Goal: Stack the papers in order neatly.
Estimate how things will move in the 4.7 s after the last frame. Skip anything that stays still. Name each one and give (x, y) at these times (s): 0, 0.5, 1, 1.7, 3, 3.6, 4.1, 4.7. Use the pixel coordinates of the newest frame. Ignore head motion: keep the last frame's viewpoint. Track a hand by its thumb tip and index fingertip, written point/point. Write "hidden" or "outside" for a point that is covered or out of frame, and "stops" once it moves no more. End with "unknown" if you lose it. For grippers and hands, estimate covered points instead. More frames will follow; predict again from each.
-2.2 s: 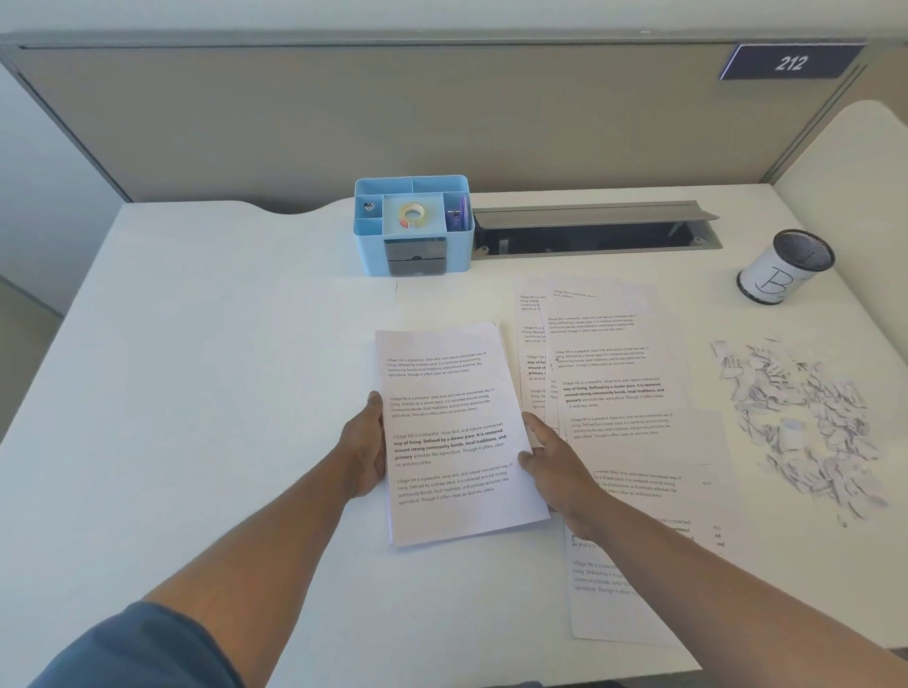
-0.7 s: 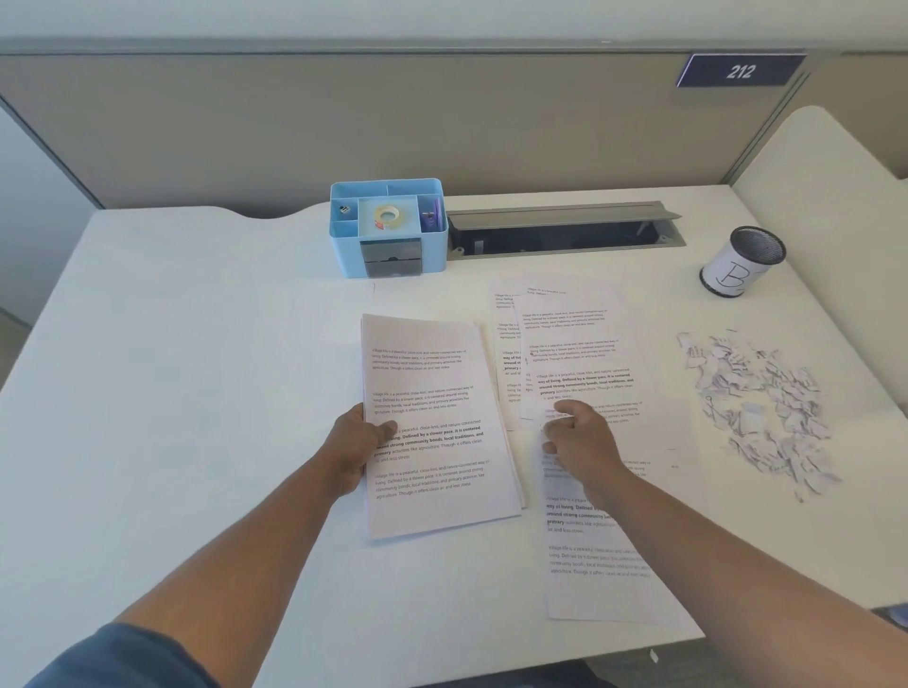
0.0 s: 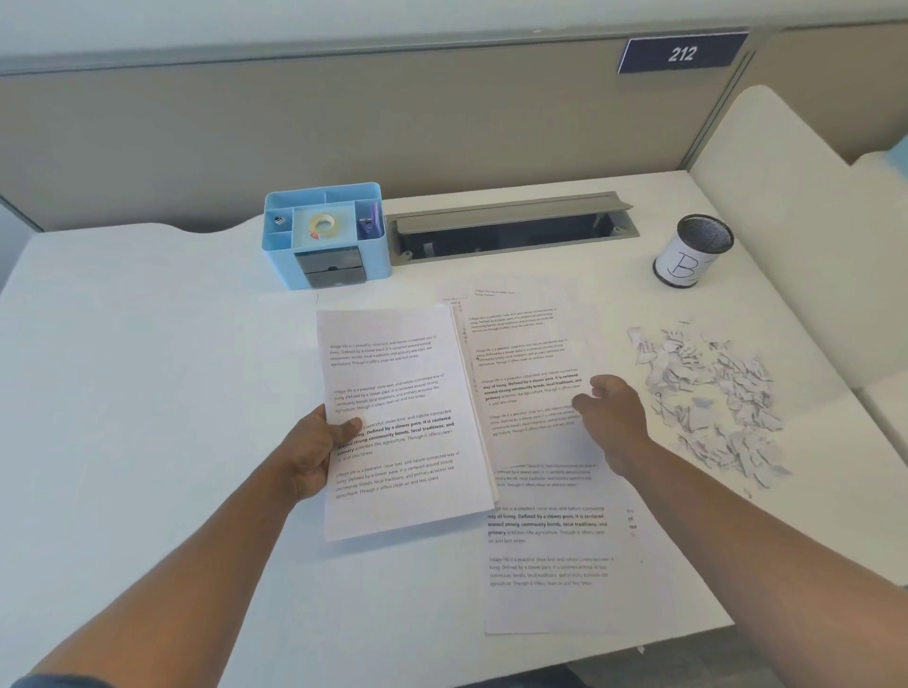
stack of printed papers: (402, 418) (417, 419) (419, 419) (391, 431) (419, 418) (380, 351) (377, 392) (382, 403)
printed paper sheet: (531, 377) (532, 374) (539, 369) (489, 381) (420, 416) hidden hidden hidden
left hand: (363, 429)/(368, 410) (379, 430)/(380, 411) (380, 431)/(382, 412) (380, 429)/(386, 411) (381, 421)/(380, 408) (329, 382)/(330, 362) (321, 424)/(323, 401) (339, 440)/(331, 417)
right hand: (579, 401)/(593, 380) (574, 379)/(599, 359) (587, 373)/(579, 373) (537, 383)/(525, 380) (467, 409)/(472, 385) (439, 382)/(431, 361) (426, 421)/(416, 395) (420, 436)/(410, 407)

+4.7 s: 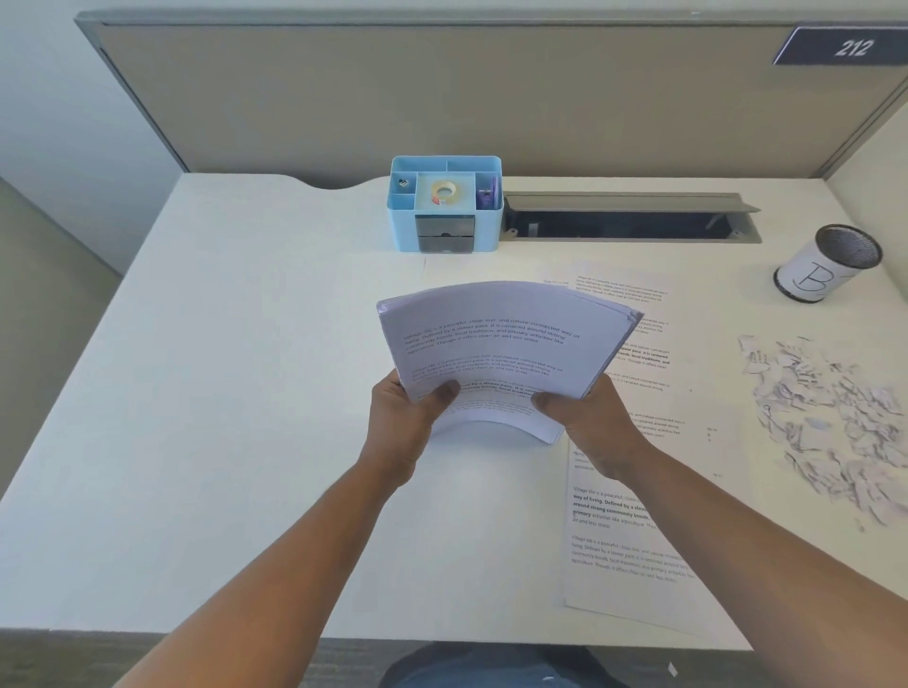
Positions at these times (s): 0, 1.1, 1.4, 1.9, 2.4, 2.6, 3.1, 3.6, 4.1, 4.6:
stack of printed papers: (501, 362) (587, 384) (676, 413) (755, 436) (747, 440) (743, 438) (740, 436) (783, 437) (816, 449) (725, 440)
printed paper sheet: (624, 514) (624, 514) (624, 514) (624, 514) (595, 512) (603, 476) (583, 392) (640, 422) (658, 432) (684, 433)
left hand: (457, 389)/(452, 367) (536, 400)/(534, 383) (636, 433)/(620, 412) (615, 471)/(558, 448) (611, 489)/(588, 477) (590, 458)/(591, 460) (553, 354)/(554, 357) (608, 406)/(618, 410) (632, 416)/(631, 411) (653, 426)/(634, 402)
right hand: (532, 399)/(525, 371) (627, 403)/(617, 391) (720, 437)/(704, 422) (796, 457)/(777, 439) (787, 459)/(769, 442) (786, 457)/(768, 440) (779, 452)/(766, 434) (772, 451)/(752, 433) (828, 409)/(772, 408) (810, 414)/(762, 406)

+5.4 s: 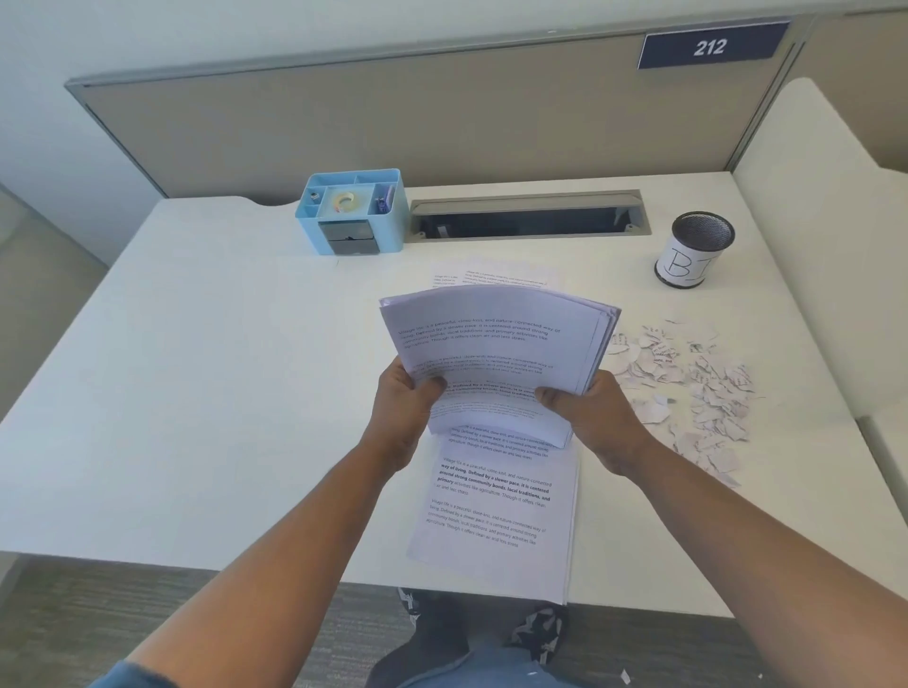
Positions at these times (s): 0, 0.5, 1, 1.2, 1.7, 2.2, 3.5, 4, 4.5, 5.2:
stack of printed papers: (498, 369) (499, 378) (499, 377) (497, 374) (499, 379) (495, 382) (545, 357) (554, 341) (561, 323) (542, 329)
printed paper sheet: (508, 274) (508, 274) (508, 274) (508, 274) (508, 274) (508, 274) (508, 274) (458, 286) (467, 270) (449, 279)
left hand: (443, 389)/(452, 356) (454, 389)/(455, 371) (452, 395)/(456, 380) (452, 395)/(456, 380) (452, 399)/(457, 384) (451, 405)/(457, 391) (449, 339)/(428, 326) (470, 344)/(436, 333) (460, 335)/(440, 324) (446, 330)/(414, 319)
right hand: (534, 391)/(531, 368) (531, 401)/(531, 379) (531, 402)/(530, 385) (533, 402)/(530, 387) (534, 404)/(530, 392) (535, 411)/(532, 396) (568, 373)/(569, 360) (579, 354)/(574, 343) (582, 333)/(580, 324) (563, 339)/(560, 330)

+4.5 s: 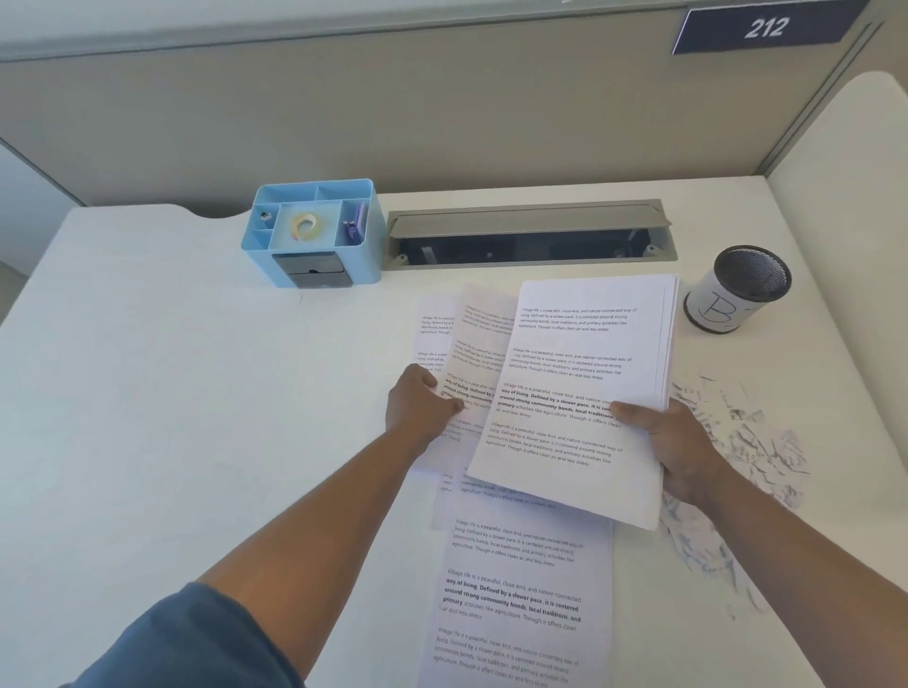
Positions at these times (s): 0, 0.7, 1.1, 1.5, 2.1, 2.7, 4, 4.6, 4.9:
stack of printed papers: (582, 394) (557, 398) (551, 396) (553, 397) (543, 408) (523, 405) (496, 423) (404, 435) (404, 420)
printed paper sheet: (474, 372) (449, 378) (448, 375) (445, 371) (353, 363) (271, 378) (244, 505) (312, 500) hidden
left hand: (458, 403)/(433, 389) (439, 395)/(399, 379) (441, 397)/(409, 379) (426, 376)/(419, 373) (337, 331)/(348, 320) (276, 293)/(300, 282) (280, 397)/(299, 368) (329, 412)/(341, 375) (329, 412)/(334, 384)
right hand: (610, 412)/(605, 395) (585, 414)/(579, 398) (580, 412)/(575, 396) (581, 412)/(576, 396) (567, 425)/(563, 405) (550, 418)/(549, 404) (480, 424)/(471, 407) (449, 430)/(440, 412) (442, 446)/(440, 415)

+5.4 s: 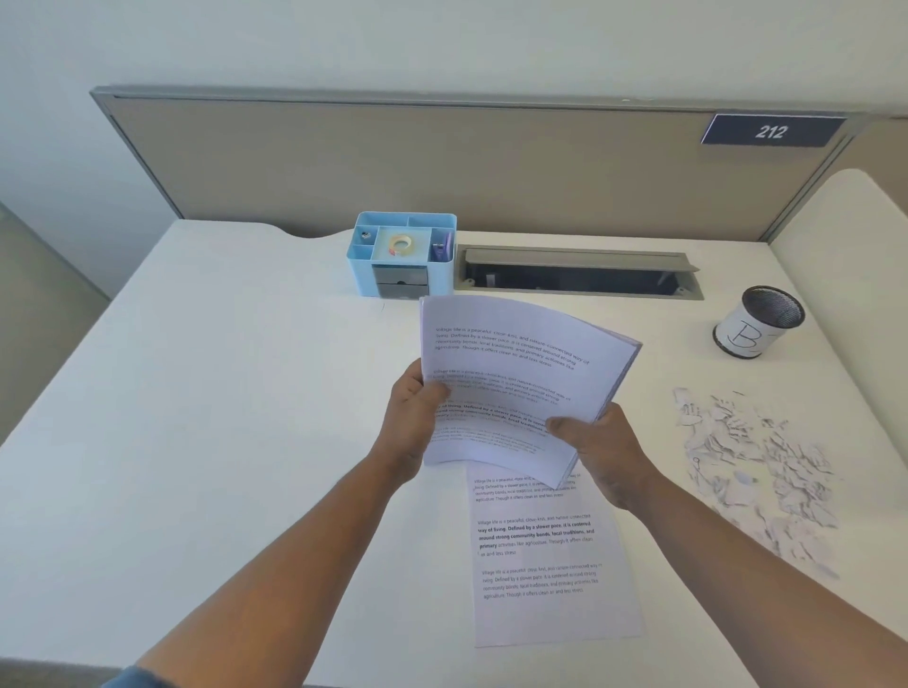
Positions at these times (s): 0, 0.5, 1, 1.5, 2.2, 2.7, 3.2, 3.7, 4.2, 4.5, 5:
stack of printed papers: (515, 393) (510, 402) (508, 405) (513, 412) (553, 427) (578, 450) (537, 461) (490, 495) (493, 501) (493, 501) (476, 488)
printed paper sheets: (549, 536) (549, 536) (549, 536) (549, 536) (549, 536) (549, 536) (549, 536) (549, 536) (586, 524) (585, 524) (612, 485)
left hand: (445, 396)/(458, 373) (443, 417)/(463, 393) (447, 422)/(465, 404) (452, 429)/(465, 417) (495, 446)/(501, 424) (532, 479)/(530, 451) (496, 483)/(499, 462) (459, 518)/(462, 502) (459, 523)/(464, 506) (460, 522)/(463, 504) (445, 511)/(447, 492)
right hand: (545, 425)/(537, 400) (539, 433)/(533, 403) (533, 432)/(529, 410) (539, 442)/(535, 420) (591, 450)/(580, 436) (618, 469)/(609, 453) (587, 458)/(575, 450) (610, 493)/(621, 468) (596, 517)/(598, 503) (595, 513)/(595, 502) (671, 467)/(651, 468)

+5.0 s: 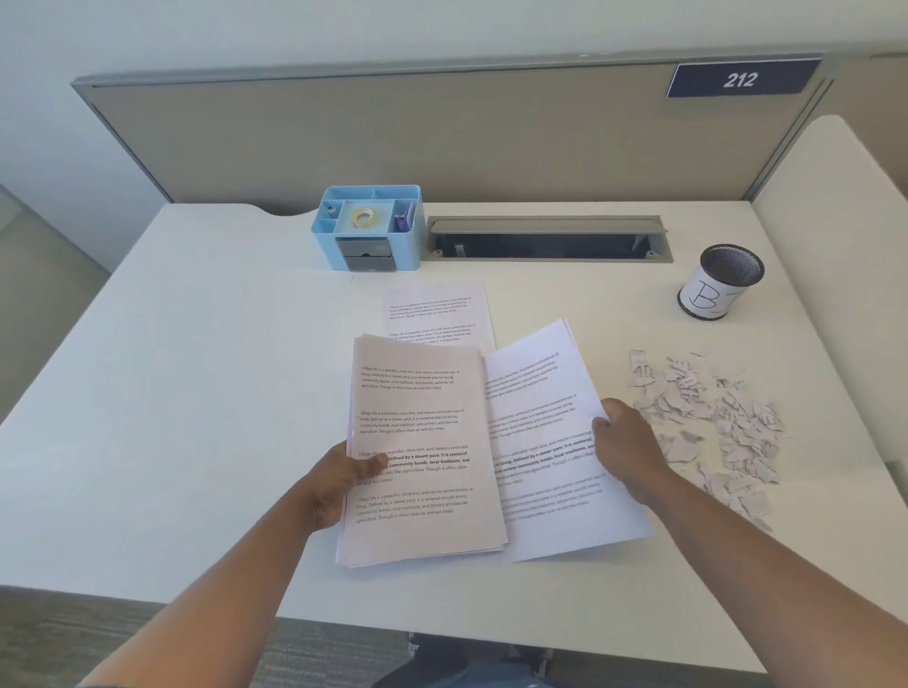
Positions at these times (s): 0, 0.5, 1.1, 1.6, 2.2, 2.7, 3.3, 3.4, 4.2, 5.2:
stack of printed papers: (421, 445) (411, 416) (478, 417) (479, 392) (479, 388) (486, 401) (491, 411) (492, 410) (446, 393) (361, 371)
printed paper sheets: (550, 443) (568, 405) (491, 406) (482, 391) hidden hidden hidden hidden hidden hidden
left hand: (389, 465)/(395, 450) (387, 436)/(394, 419) (439, 451)/(452, 422) (433, 401)/(444, 388) (435, 390)/(429, 375) (446, 402)/(437, 381) (455, 428)/(446, 403) (455, 430)/(448, 405) (397, 412)/(405, 391) (326, 385)/(337, 371)
right hand: (607, 424)/(590, 426) (619, 395)/(604, 388) (543, 398)/(538, 368) (524, 402)/(520, 371) (519, 410)/(514, 382) (514, 422)/(512, 394) (524, 436)/(520, 403) (524, 436)/(520, 405) (477, 402)/(470, 380) (462, 351)/(499, 337)

